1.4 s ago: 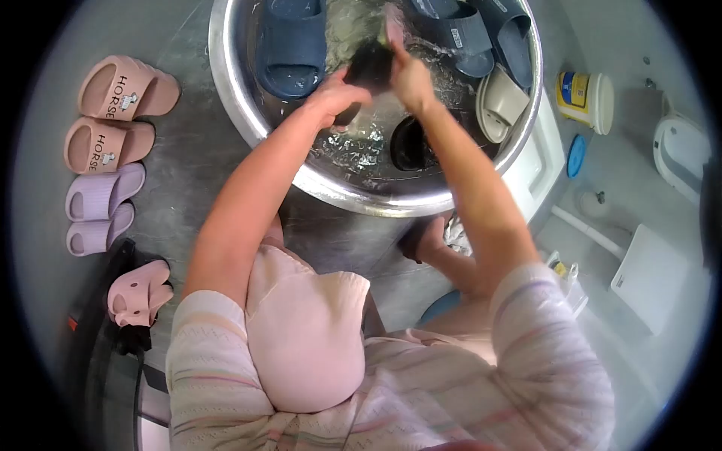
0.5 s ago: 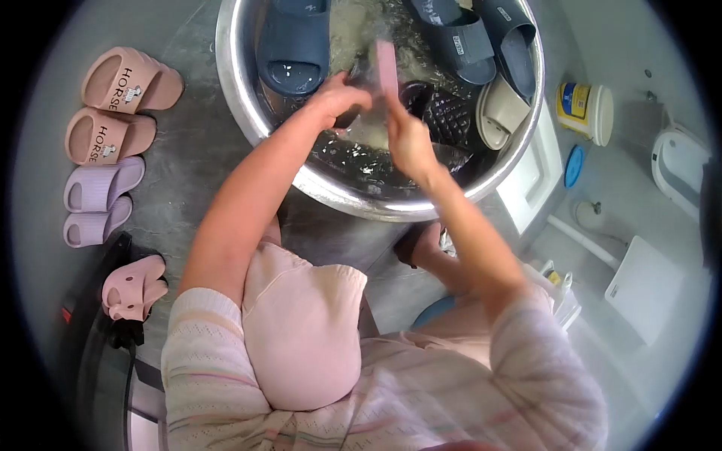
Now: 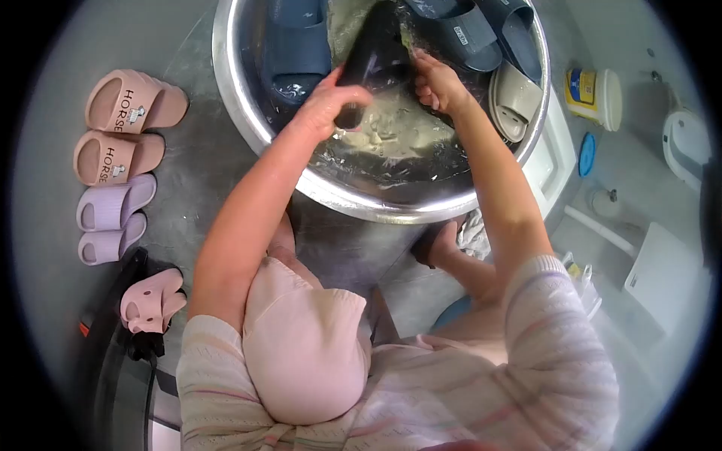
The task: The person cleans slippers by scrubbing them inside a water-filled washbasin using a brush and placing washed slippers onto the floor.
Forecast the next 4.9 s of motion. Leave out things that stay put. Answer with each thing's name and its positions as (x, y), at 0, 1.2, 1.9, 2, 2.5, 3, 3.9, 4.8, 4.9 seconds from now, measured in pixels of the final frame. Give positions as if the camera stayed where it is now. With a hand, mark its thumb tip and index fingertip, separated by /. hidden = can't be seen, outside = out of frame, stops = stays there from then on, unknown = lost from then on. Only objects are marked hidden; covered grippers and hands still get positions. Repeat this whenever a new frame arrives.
black double-strap slipper: (373, 59) (374, 57) (360, 64) (360, 62) (380, 45) (351, 109) (359, 97) (321, 91) (334, 84)
pink scrub brush: (413, 54) (378, 90) (376, 55) (372, 61) (368, 122) (425, 135) (405, 110) (363, 71) (367, 83)
left hand: (368, 95)/(363, 68) (363, 64)/(367, 66) (355, 58)/(364, 58) (348, 54)/(356, 55) (386, 70)/(364, 24) (324, 91)/(330, 100) (366, 62)/(379, 68) (345, 42)/(369, 54) (339, 34)/(364, 46)
right hand: (418, 60)/(412, 52) (384, 111)/(381, 95) (376, 79)/(370, 63) (375, 94)/(372, 74) (390, 159)/(386, 139) (434, 98)/(413, 121) (402, 94)/(398, 102) (377, 109)/(374, 85) (380, 127)/(375, 99)

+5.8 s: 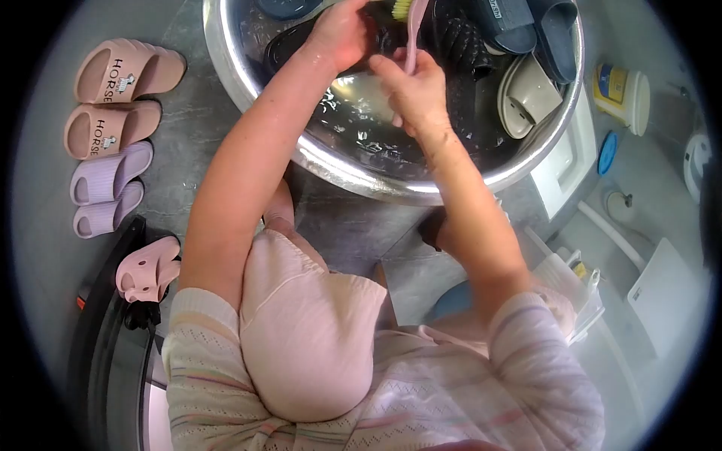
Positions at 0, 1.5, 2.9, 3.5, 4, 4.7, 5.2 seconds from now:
black double-strap slipper: (355, 36) (379, 50) (362, 57) (343, 46) (368, 32) (377, 31) (398, 35)
pink scrub brush: (414, 25) (459, 40) (412, 35) (393, 36) (409, 15) (440, 35) outside
left hand: outside/(394, 3) (378, 38)/(394, 36) (371, 9)/(387, 17) outside/(402, 9) outside outside/(374, 1) outside/(408, 8)
right hand: (372, 60)/(394, 58) (436, 61)/(438, 50) (417, 74)/(418, 60) (406, 84)/(406, 58) (419, 42)/(415, 20) (448, 82)/(447, 56) (443, 17)/(446, 3)

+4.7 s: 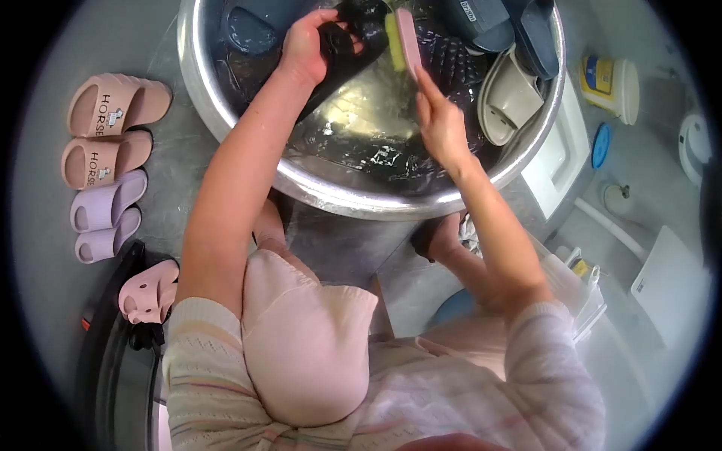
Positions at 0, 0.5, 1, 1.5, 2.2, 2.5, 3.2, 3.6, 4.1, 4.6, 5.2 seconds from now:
black double-strap slipper: (345, 51) (362, 54) (362, 65) (360, 78) (365, 61) (341, 63) (342, 67) (353, 51) (346, 49) (357, 37) (354, 53)
pink scrub brush: (408, 47) outside (401, 2) (397, 13) (387, 101) (357, 92) (365, 88) (373, 37) (365, 48) (367, 78) (360, 45)
left hand: (331, 14)/(340, 20) (337, 21)/(370, 24) (328, 54)/(347, 34) (345, 90)/(340, 60) (334, 20)/(341, 34) (316, 14)/(347, 23) (329, 14)/(355, 30) (346, 29)/(369, 43) (325, 19)/(353, 31) (330, 16)/(356, 26) (328, 22)/(363, 34)
right hand: (420, 94)/(418, 68) (405, 30)/(411, 14) (436, 17)/(427, 9) (396, 36)/(398, 25) (375, 53)/(367, 59) (374, 124)/(360, 108) (376, 123)/(368, 102) (375, 51)/(371, 35) (379, 84)/(370, 59) (383, 135)/(377, 104) (374, 76)/(366, 52)

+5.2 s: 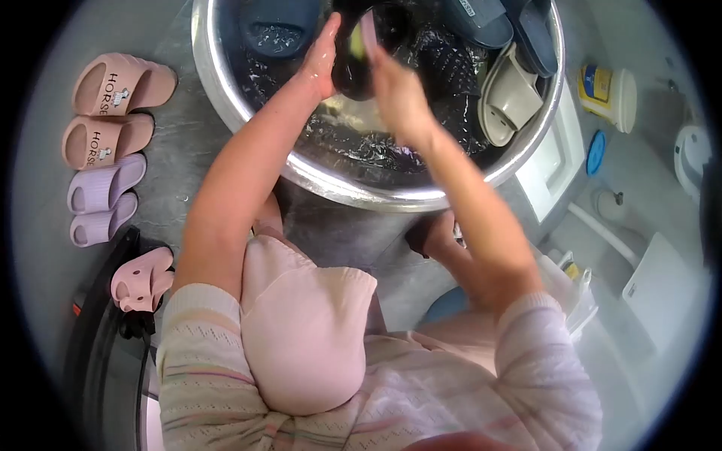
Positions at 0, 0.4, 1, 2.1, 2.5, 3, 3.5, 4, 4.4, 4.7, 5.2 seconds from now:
black double-strap slipper: (361, 47) (366, 50) (348, 40) (358, 41) (390, 28) (644, 130) (637, 235) (664, 217) (663, 199) (645, 207) (642, 227)
pink scrub brush: (369, 39) (388, 52) (365, 44) (378, 78) (386, 119) (616, 230) (651, 244) (667, 239) (658, 230) (651, 228) (645, 245)
left hand: (338, 16)/(371, 30) (352, 24)/(374, 38) (330, 11)/(346, 23) (370, 54)/(344, 45) (383, 75)/(352, 13) (540, 146)/(650, 41) (547, 248)/(682, 215) unknown
right hand: (380, 70)/(374, 47) (394, 77)/(387, 55) (375, 81)/(367, 56) (374, 100)/(367, 81) (401, 153)/(402, 133) (626, 225)/(606, 215) (650, 250)/(638, 232) (663, 256)/(654, 225) (667, 232)/(649, 210) (662, 230)/(640, 211) (661, 250)/(638, 220)

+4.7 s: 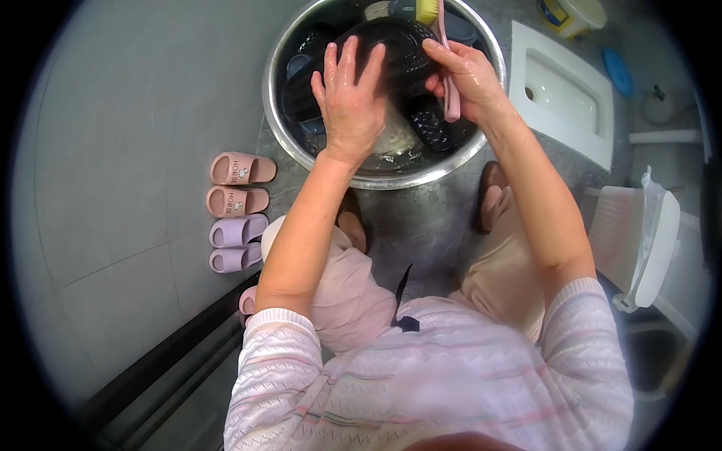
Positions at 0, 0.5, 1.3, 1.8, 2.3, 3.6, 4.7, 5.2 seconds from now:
black double-strap slipper: (372, 63) (373, 69) (390, 58) (401, 88) (410, 98) (357, 84) (324, 83) (277, 119)
pink scrub brush: (443, 47) (437, 58) (454, 56) (456, 41) (431, 39) (401, 37) (455, 43) (438, 55)
left hand: (375, 97)/(383, 47) (392, 96)/(388, 46) (384, 86)/(377, 43) (383, 89)/(380, 56) (399, 94)/(394, 61) (356, 73)/(338, 47) (302, 71)/(290, 63) (248, 123)/(229, 109)
right hand: (427, 42)/(424, 54) (416, 51)/(416, 60) (436, 44)/(431, 52) (431, 49)/(436, 42) (420, 58)/(424, 48) (419, 65)/(407, 41) (456, 52)/(448, 33) (463, 91)/(453, 66)

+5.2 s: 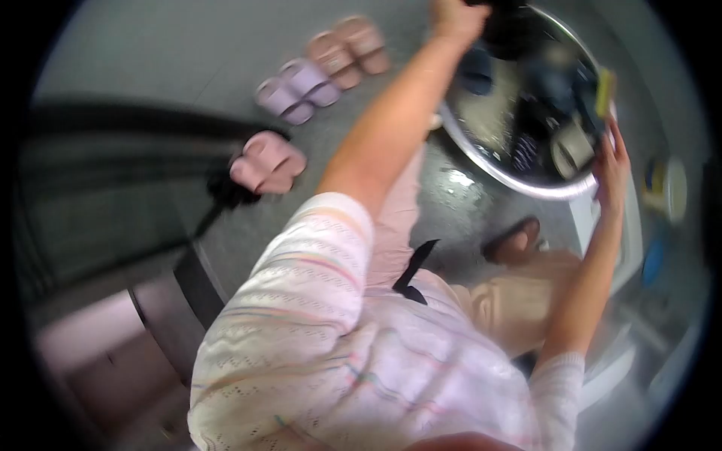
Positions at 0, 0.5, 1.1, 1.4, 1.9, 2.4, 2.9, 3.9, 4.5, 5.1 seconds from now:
black double-strap slipper: (504, 25) (204, 180) (215, 217) (218, 211) (215, 205) (217, 194) stops
pink scrub brush: (607, 104) (520, 102) (489, 111) (487, 111) (487, 118) (494, 128) (559, 133) (536, 116) (505, 121) (514, 92)
black quilted slipper: (528, 138) (528, 138) (528, 138) (528, 138) (528, 138) (528, 138) (528, 138) (508, 110) (499, 93) (497, 91)
left hand: (484, 5)/outside (196, 175)/(189, 164) (207, 219)/(201, 217) (211, 214)/(203, 212) (208, 201)/(203, 208) (220, 197)/(217, 196) (323, 89)/(323, 78) (495, 102)/(496, 89) (507, 89)/(489, 88) (501, 76)/(505, 92)
right hand: (604, 134)/(607, 118) (524, 128)/(526, 112) (498, 142)/(499, 121) (499, 145)/(496, 121) (497, 153)/(498, 130) (495, 159)/(499, 136) (546, 154)/(548, 157) (513, 118)/(521, 120) (500, 103)/(499, 102) (514, 90)/(514, 89)

